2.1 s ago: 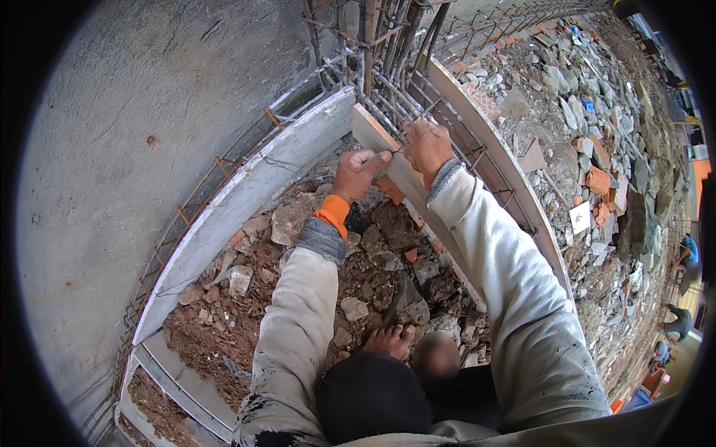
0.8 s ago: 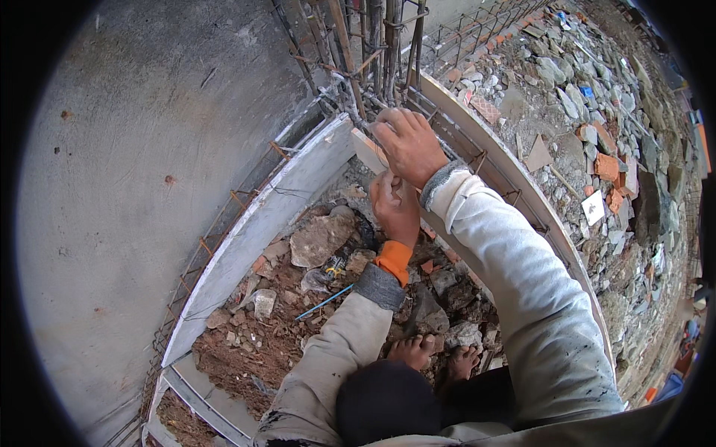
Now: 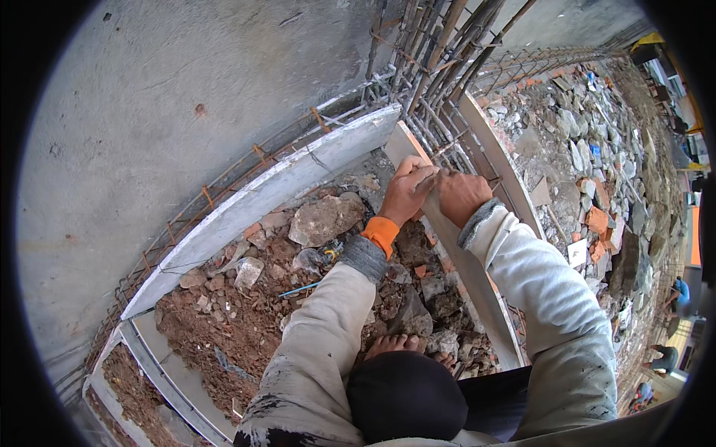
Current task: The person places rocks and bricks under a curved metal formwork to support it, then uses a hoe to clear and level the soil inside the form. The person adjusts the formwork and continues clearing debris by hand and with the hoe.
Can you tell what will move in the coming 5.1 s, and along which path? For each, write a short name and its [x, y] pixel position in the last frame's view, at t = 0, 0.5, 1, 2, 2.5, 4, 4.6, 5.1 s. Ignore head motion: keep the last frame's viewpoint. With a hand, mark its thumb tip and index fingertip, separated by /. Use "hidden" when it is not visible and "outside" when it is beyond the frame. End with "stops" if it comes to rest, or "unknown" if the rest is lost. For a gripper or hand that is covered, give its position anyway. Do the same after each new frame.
long pale formwork board: [459, 251] [461, 245] [459, 251] [435, 173] [471, 267] [470, 274] [464, 257] [464, 250]
thin tie wire: [436, 172] [440, 174] hidden hidden [417, 165] [411, 159] [408, 144] [418, 162]
left hand: [434, 180]/[435, 170] [429, 173]/[430, 169] [436, 187]/[416, 152] [450, 238]/[430, 208] [468, 216]/[425, 200] [407, 161]/[401, 168] [408, 141]/[408, 151] [418, 158]/[421, 167]
right hand: [447, 189]/[447, 180] [448, 178]/[452, 173] [425, 174]/[435, 170] [395, 169]/[402, 170] [512, 342]/[527, 330] [499, 345]/[505, 337] stops

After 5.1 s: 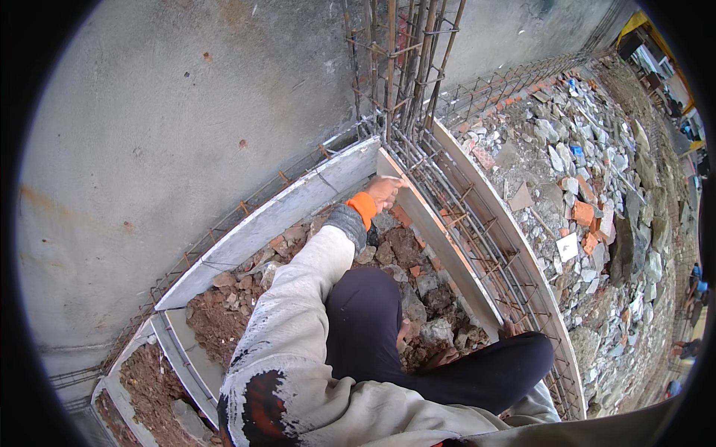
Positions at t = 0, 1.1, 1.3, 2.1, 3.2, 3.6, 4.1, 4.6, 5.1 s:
long pale formwork board: [445, 248] [458, 284] [459, 283] [449, 274] [447, 268] [455, 268] [459, 271] [443, 253] [448, 257]
left hand: [397, 176]/[401, 183] [449, 246]/[448, 244] [449, 245]/[448, 242] [400, 178]/[395, 182] [390, 174]/[392, 179] [437, 208]/[404, 199] [432, 192]/[397, 189] [432, 194]/[398, 181] [434, 196]/[401, 182]
right hand: [500, 337]/[505, 329] [510, 368]/[520, 366] [511, 368]/[520, 367] [511, 367]/[520, 365] [512, 368]/[521, 364] [514, 369]/[522, 366] [439, 236]/[428, 227] [408, 171]/[408, 167] [414, 167]/[417, 163]

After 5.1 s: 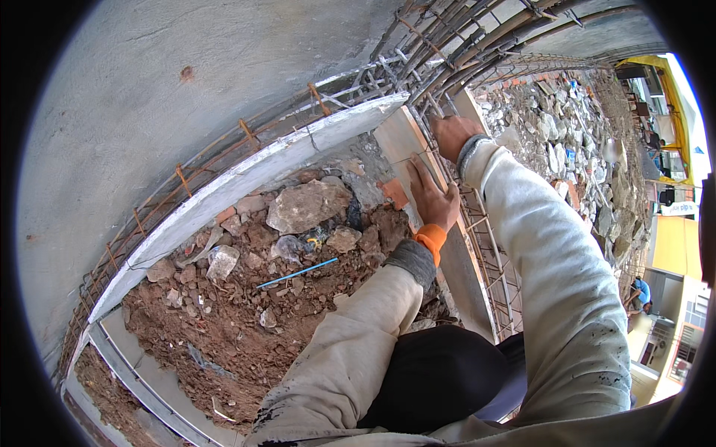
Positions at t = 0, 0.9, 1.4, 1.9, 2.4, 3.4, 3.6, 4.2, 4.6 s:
long pale formwork board: [459, 263] [447, 231] [501, 296] [489, 301] [491, 304] [493, 337] [502, 347] [510, 402] [510, 402]
left hand: [452, 183]/[413, 156] [410, 220]/[399, 200] [400, 166]/[421, 146] [387, 152]/[412, 132] [385, 120]/[410, 120] [451, 268]/[463, 262] [454, 269]/[464, 262] [398, 304]/[393, 290] [398, 342]/[393, 328]
right hand: [441, 143]/[441, 137] [394, 185]/[402, 184] [384, 171]/[389, 160] [378, 197]/[381, 190] [587, 275]/[586, 274] [483, 371]/[497, 362] [484, 374]/[499, 366] [440, 410]/[452, 414] [436, 419]/[438, 430]

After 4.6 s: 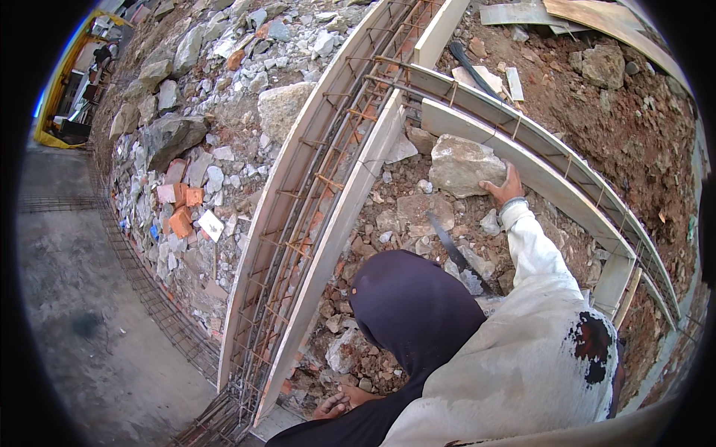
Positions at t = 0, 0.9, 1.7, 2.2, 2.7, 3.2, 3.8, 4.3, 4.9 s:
large pale angular rock: [465, 167] [444, 182] [419, 122] [419, 140] [412, 128] [431, 142] [424, 139] [425, 139] [419, 137]
left hand: [341, 405]/[341, 395] [333, 347]/[335, 337] [337, 334]/[338, 324] [338, 324]/[340, 317] [336, 315]/[332, 309] [331, 308]/[330, 301] [322, 309]/[320, 303] [323, 278]/[320, 265] [405, 152]/[396, 115]
right hand: [482, 183]/[503, 159] [457, 213]/[466, 188] [423, 105]/[441, 94] [421, 134]/[434, 121] [411, 114]/[425, 101] [440, 140]/[455, 128] [448, 151]/[465, 140] [449, 150]/[467, 137] [428, 162]/[457, 136]

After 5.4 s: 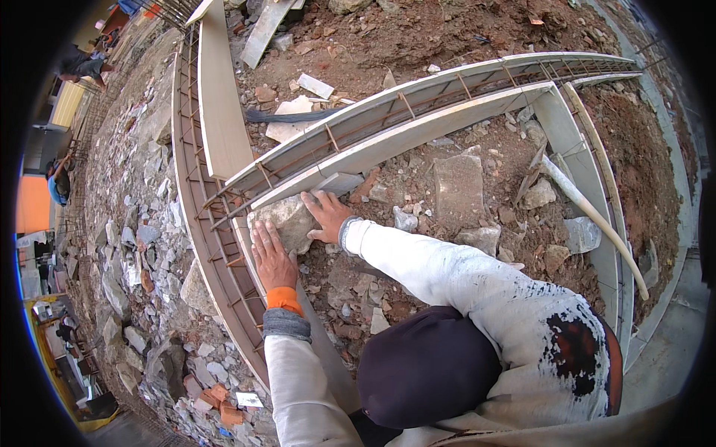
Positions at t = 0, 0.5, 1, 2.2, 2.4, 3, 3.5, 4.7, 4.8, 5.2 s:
flat squarish brown stone slab: [459, 190] [451, 208] [423, 227] [321, 276] [315, 288] [309, 272] [311, 271] stops
small grey-white rock: [479, 240] [479, 240] [479, 240] [479, 240] [479, 240] [479, 240] [479, 240] [448, 221] [440, 201] [394, 188]
hand saw with white handle: [328, 325] [328, 325] [328, 325] [328, 325] [328, 325] [328, 325] [328, 325] [328, 325] [328, 325] [426, 287]
left hand: [293, 254]/[267, 223] [293, 250]/[267, 220] [289, 240]/[269, 217] [287, 237]/[275, 216] [283, 241]/[271, 222] [283, 237]/[273, 220] [283, 240]/[272, 218] [418, 296]/[403, 272] [422, 298]/[410, 276] [400, 288]/[395, 289]
right hand: [313, 234]/[307, 194] [439, 184]/[459, 154] [443, 216]/[452, 200] [334, 261]/[345, 241] [333, 278]/[338, 256] [329, 271]/[322, 229] [329, 272]/[315, 231] [445, 244]/[448, 197] [432, 221]/[441, 177] [475, 279]/[481, 250]

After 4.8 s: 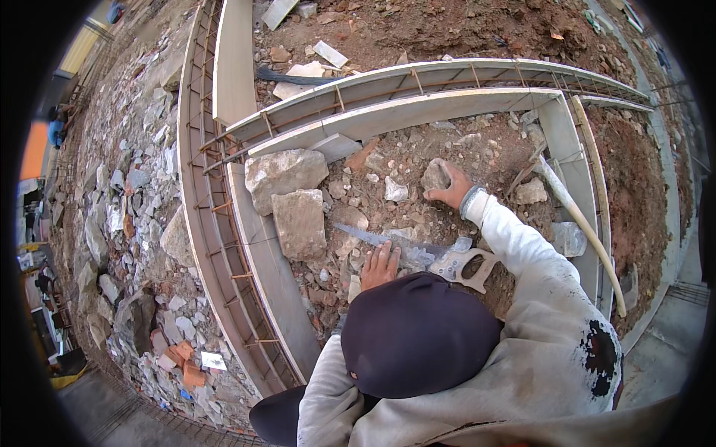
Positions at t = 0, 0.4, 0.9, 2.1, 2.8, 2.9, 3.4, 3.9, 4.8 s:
small grey-white rock: [436, 177] [393, 157] [393, 157] [393, 157] [393, 157] [393, 157] [393, 157] [393, 157] hidden
hand saw with white handle: [416, 251] [415, 252] [427, 212] [402, 88] stops
hoe with long wooden handle: [577, 217] [577, 217] hidden [592, 221] [542, 233] [550, 226] [535, 230] [551, 420] [507, 308]
left hand: [404, 271]/[396, 247] [384, 258]/[379, 259] [373, 246]/[383, 252] [322, 291]/[323, 288] [312, 301]/[310, 290] [322, 298]/[320, 288] [485, 392]/[478, 355] unknown
right hand: [426, 195]/[441, 156] [460, 260]/[469, 234] [496, 199]/[499, 191] [583, 214]/[589, 203] [532, 244]/[539, 230] [529, 232]/[534, 222] [513, 206]/[514, 211] [544, 354]/[539, 362] [445, 312]/[437, 310]

